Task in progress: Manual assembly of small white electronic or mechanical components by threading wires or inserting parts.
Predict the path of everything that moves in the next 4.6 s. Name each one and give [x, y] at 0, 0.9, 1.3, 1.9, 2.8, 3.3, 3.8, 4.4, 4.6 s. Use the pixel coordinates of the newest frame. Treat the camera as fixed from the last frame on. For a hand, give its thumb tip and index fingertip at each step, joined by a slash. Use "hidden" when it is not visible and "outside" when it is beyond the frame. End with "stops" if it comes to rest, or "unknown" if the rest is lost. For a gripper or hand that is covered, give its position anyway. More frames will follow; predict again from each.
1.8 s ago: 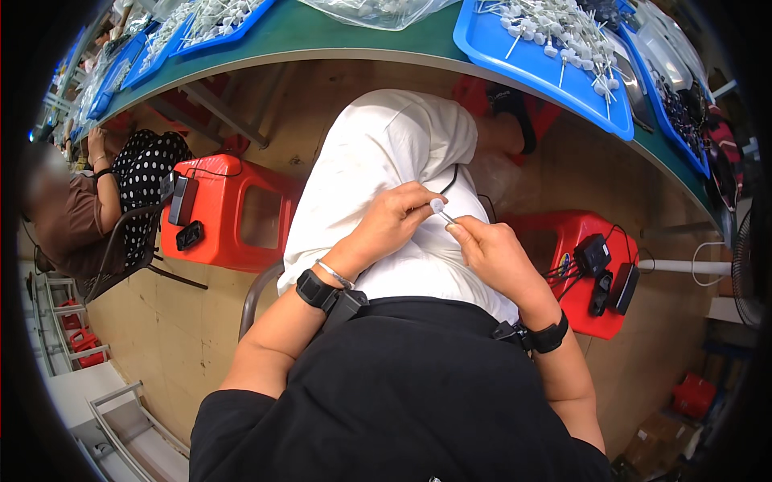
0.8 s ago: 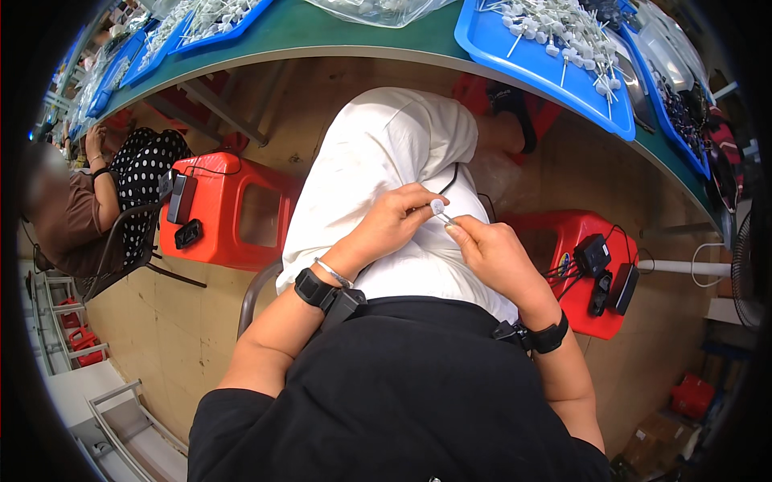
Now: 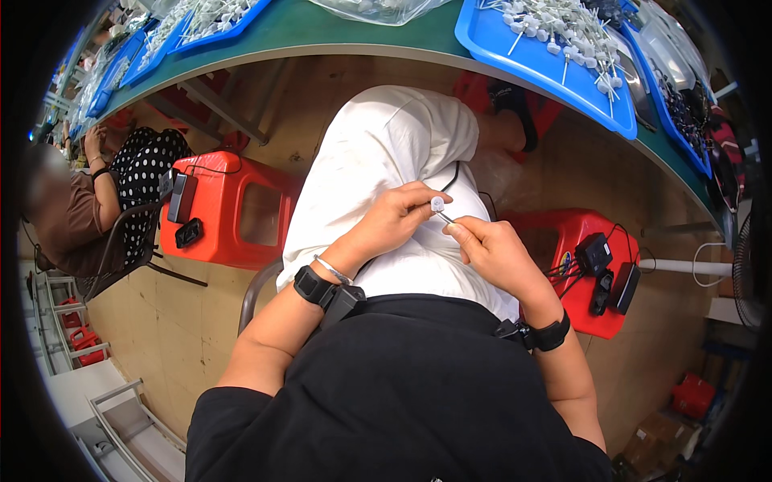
right hand: [453, 229]/[455, 235] [452, 228]/[442, 248] [452, 230]/[442, 246] [452, 226]/[457, 225] [451, 226]/[461, 214] [454, 224]/[463, 214] [454, 223]/[462, 219] [454, 226]/[461, 237] [455, 225]/[452, 238]

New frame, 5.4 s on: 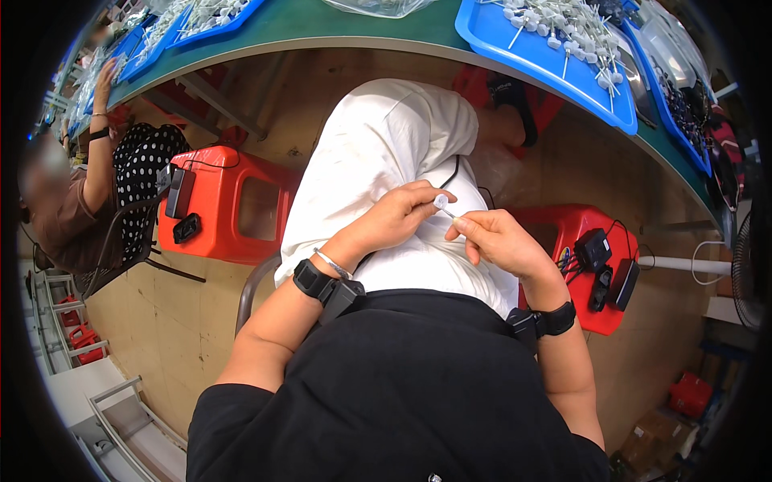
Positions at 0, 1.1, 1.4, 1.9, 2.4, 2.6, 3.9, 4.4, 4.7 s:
metal tweezers: [454, 218] [458, 209] [456, 209] [456, 208] [476, 199] [471, 199] [493, 183] [467, 192] [457, 204]
small white wired component: [440, 201] [437, 196] [439, 197] [437, 194] [440, 118] outside hidden hidden hidden
small white wired component: hidden hidden hidden hidden hidden hidden [536, 13] [440, 186] [437, 191]
left hand: [437, 207]/[453, 200] [437, 206]/[450, 201] [439, 207]/[452, 202] [436, 204]/[451, 197] [437, 125]/[458, 112] outside [548, 30]/[543, 36] [442, 192]/[445, 186] [436, 194]/[439, 188]
right hand: [456, 220]/[451, 244] [456, 218]/[473, 218] [455, 220]/[470, 217] [455, 218]/[464, 207] [472, 208]/[480, 196] [469, 208]/[479, 196] [491, 198]/[492, 189] [469, 205]/[472, 196] [461, 214]/[464, 204]

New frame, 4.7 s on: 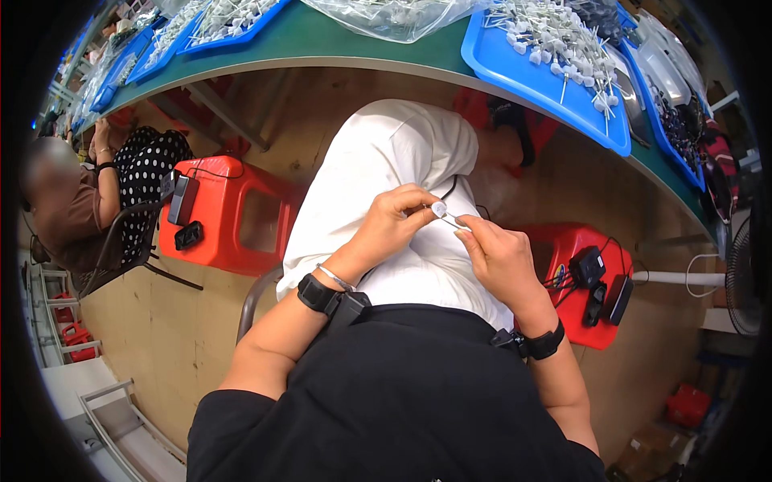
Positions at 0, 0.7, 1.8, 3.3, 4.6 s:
metal tweezers: [457, 223] [457, 225] [452, 243] [452, 235] [454, 238]
left hand: [437, 212]/[440, 207] [437, 214]/[443, 209] [434, 212]/[438, 206] [439, 216]/[445, 211] [444, 225]/[452, 220]
right hand: [461, 233]/[464, 222] [459, 236]/[464, 227] [450, 243]/[442, 268] [455, 240]/[447, 259] [459, 235]/[445, 259]

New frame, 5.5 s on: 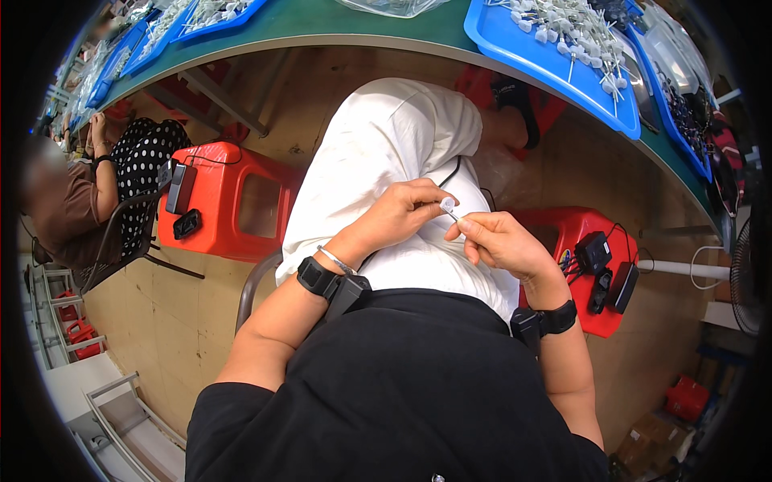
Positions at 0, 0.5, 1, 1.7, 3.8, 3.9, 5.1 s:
metal tweezers: [457, 219] [458, 215] stops
small white wired component: [448, 205] [447, 199] [446, 190] [437, 183] [444, 197] stops
left hand: [445, 209]/[454, 204] [442, 205]/[448, 200] [446, 201]/[455, 196] [441, 192]/[447, 186] [443, 201]/[452, 198] [443, 201]/[452, 198] [440, 195]/[448, 190]
right hand: [460, 221]/[448, 241] [457, 219]/[447, 235] [458, 214]/[456, 209] [451, 221]/[462, 214] [458, 217]/[467, 208] [458, 218]/[467, 207] [459, 220]/[473, 226]

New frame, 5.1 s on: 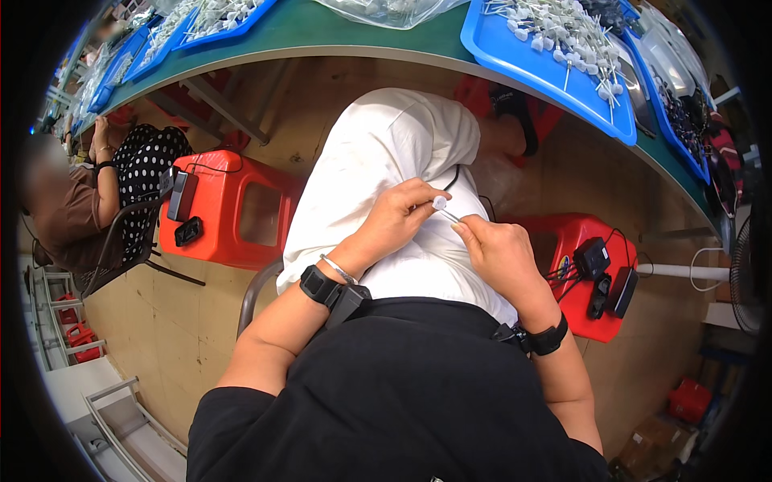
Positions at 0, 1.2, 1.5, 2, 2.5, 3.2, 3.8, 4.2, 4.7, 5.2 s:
right hand: [456, 229]/[470, 234] [456, 228]/[449, 249] [455, 229]/[449, 250] [455, 229]/[448, 250] [455, 227]/[447, 246] [456, 227]/[446, 246] [453, 228]/[469, 230] [453, 226]/[469, 226] [457, 225]/[470, 217] [456, 226]/[468, 208]

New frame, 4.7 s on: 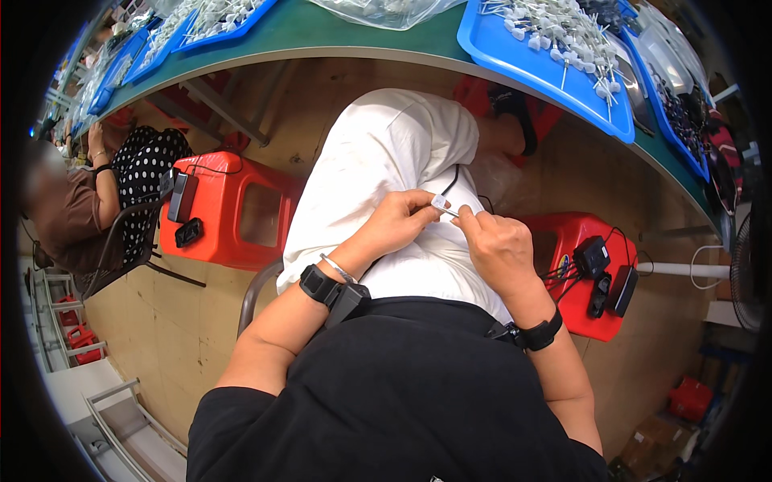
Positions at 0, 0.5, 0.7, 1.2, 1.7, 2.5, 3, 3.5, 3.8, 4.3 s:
metal tweezers: [455, 213] [455, 211] [454, 213] [448, 212] [484, 207] [484, 201] [496, 192] [476, 187] [468, 202] [459, 209]
small white wired component: [439, 202] [438, 202] [439, 203] [435, 202] [462, 113] hidden hidden hidden hidden hidden
small white wired component: hidden hidden hidden hidden hidden hidden [541, 27] [443, 206] [439, 202] [437, 203]
left hand: [438, 213]/[444, 208] [442, 204]/[449, 201] [442, 206]/[450, 202] [440, 204]/[449, 199] [464, 111]/[479, 97] [514, 44]/[527, 50] [548, 47]/[550, 37] [441, 217]/[444, 206] [436, 211]/[440, 206] [433, 211]/[441, 208]
right hand: [457, 224]/[469, 216] [456, 225]/[467, 207] [454, 226]/[464, 209] [452, 224]/[460, 205] [476, 212]/[483, 199] [479, 207]/[486, 197] [490, 203]/[489, 195] [474, 203]/[469, 196] [469, 211]/[468, 204] [462, 218]/[467, 213]

